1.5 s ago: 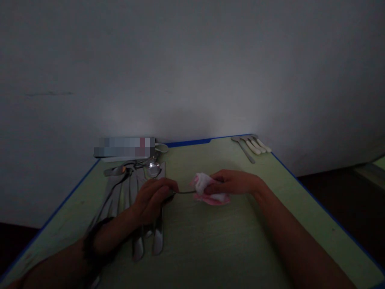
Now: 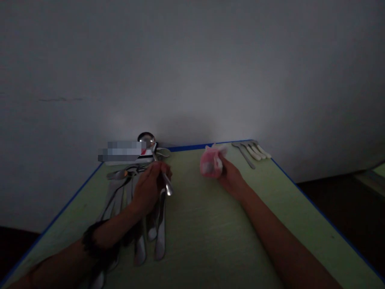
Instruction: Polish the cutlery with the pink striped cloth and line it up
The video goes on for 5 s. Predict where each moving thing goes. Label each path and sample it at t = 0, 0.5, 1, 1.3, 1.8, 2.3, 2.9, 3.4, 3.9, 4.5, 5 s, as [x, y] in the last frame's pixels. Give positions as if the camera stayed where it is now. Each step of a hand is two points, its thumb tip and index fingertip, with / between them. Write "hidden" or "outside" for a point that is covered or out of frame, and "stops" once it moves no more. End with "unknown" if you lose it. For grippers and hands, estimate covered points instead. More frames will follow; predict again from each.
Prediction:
round steel spoon: [158, 163] [189, 179] [194, 181] [200, 178] stops
left hand: [162, 163]/[167, 173] [187, 187]/[188, 198] [190, 191]/[194, 194] [190, 192]/[195, 190] [191, 193]/[194, 191] stops
right hand: [219, 155]/[208, 157] [215, 160]/[204, 157] [207, 164]/[205, 165] [218, 156]/[214, 155] [215, 157]/[211, 158] stops

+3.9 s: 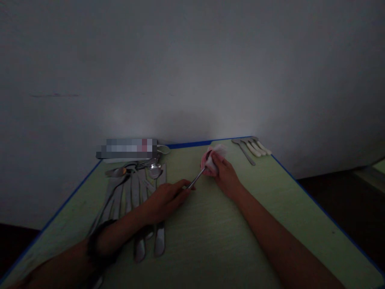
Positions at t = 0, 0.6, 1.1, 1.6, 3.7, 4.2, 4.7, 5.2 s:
pink striped cloth: [212, 160] [212, 160] [212, 160] [212, 160] [212, 161] [219, 160] [221, 156] [204, 166]
left hand: [189, 190]/[193, 191] [190, 191]/[192, 191] [189, 191]/[192, 191] [189, 192]/[193, 191] [189, 191]/[193, 191] [190, 190]/[193, 190] [188, 190]/[192, 190] [184, 184]/[188, 188]
right hand: [214, 155]/[208, 156] [213, 155]/[208, 156] [213, 155]/[208, 156] [214, 155]/[208, 156] [215, 154]/[211, 153] [233, 148]/[221, 148] [226, 154]/[219, 150] [208, 168]/[202, 158]

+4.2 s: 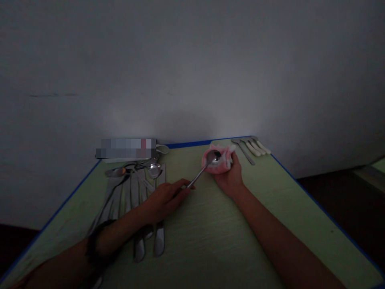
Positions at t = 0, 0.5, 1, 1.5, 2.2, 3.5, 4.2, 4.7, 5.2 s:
pink striped cloth: [218, 160] [220, 156] [204, 166] [213, 164] [214, 158] stops
round steel spoon: [200, 173] [199, 173] [195, 178] [200, 173] stops
left hand: [189, 190]/[193, 190] [188, 190]/[192, 190] [184, 184]/[188, 187] [184, 184]/[189, 180] [186, 186]/[191, 189] [186, 188]/[190, 191] stops
right hand: [232, 148]/[220, 148] [225, 154]/[218, 150] [208, 168]/[201, 158] [219, 167]/[211, 159] [221, 157]/[212, 157] [216, 159]/[210, 160] [221, 150]/[211, 149] [222, 154]/[216, 156] [221, 156]/[217, 155]

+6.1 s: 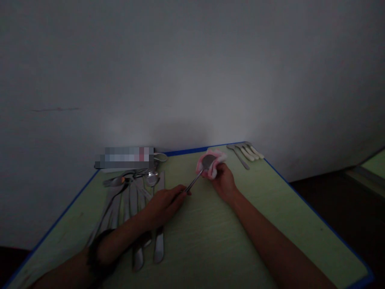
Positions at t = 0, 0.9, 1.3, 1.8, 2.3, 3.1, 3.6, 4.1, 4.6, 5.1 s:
round steel spoon: [196, 178] [195, 179] [195, 179] [195, 178] [194, 179] [195, 182] [193, 184] stops
left hand: [186, 195]/[189, 198] [186, 195]/[189, 198] [186, 196]/[190, 197] [187, 196]/[190, 197] [188, 198]/[190, 196] [186, 197]/[192, 189] stops
right hand: [215, 166]/[215, 168] [214, 165]/[214, 163] [213, 165]/[215, 165] [213, 165]/[214, 164] [213, 164]/[215, 166] [209, 163]/[208, 165] [211, 163]/[202, 167] [214, 160]/[206, 165] [209, 163]/[211, 162] [211, 162]/[206, 169]

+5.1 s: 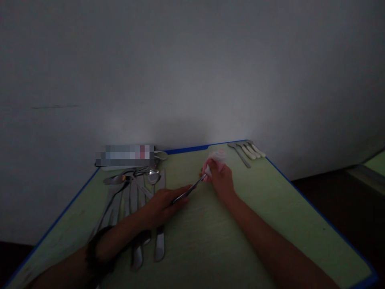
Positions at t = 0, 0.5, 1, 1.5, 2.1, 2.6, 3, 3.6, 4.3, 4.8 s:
round steel spoon: [195, 185] [194, 183] [196, 185] [194, 184] [199, 179] [198, 176] [200, 172] [197, 167] [200, 177] [199, 176]
left hand: [187, 199]/[196, 186] [186, 198]/[195, 183] [186, 201]/[196, 187] [186, 199]/[194, 185] [185, 198]/[195, 182] [186, 198]/[195, 179] [186, 193]/[190, 185] [178, 184]/[186, 171] [188, 200]/[195, 183] [186, 197]/[185, 198]
right hand: [212, 160]/[207, 167] [207, 162]/[204, 167] [210, 162]/[207, 169] [209, 160]/[203, 168] [220, 157]/[213, 163] [216, 159]/[209, 163] [223, 154]/[219, 155] [220, 162]/[221, 159] [217, 157]/[216, 158] [217, 157]/[215, 158]

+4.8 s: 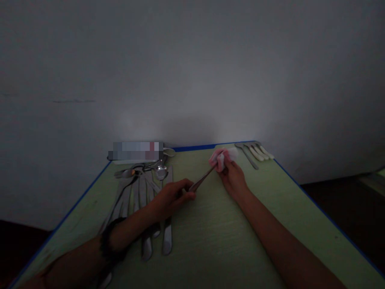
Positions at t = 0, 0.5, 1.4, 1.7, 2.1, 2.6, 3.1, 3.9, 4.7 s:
pink striped cloth: [221, 159] [220, 159] [220, 159] [220, 159] [219, 160] [216, 161] [203, 169] [207, 165] [212, 172]
round steel spoon: [207, 174] [207, 175] [207, 175] [207, 175] [207, 176] [206, 173] [205, 168] [207, 163] [198, 175]
left hand: [194, 194]/[192, 195] [195, 196]/[192, 198] [195, 197]/[193, 199] [195, 197]/[193, 199] [196, 197]/[192, 200] [196, 196]/[192, 200] [195, 193]/[193, 200] [192, 185]/[192, 187] [181, 174]/[190, 178]
right hand: [225, 156]/[223, 157] [224, 157]/[222, 157] [223, 157]/[221, 156] [223, 157]/[221, 157] [223, 157]/[220, 157] [220, 159]/[216, 160] [206, 170]/[204, 168] [210, 168]/[206, 167] [215, 176]/[214, 171]

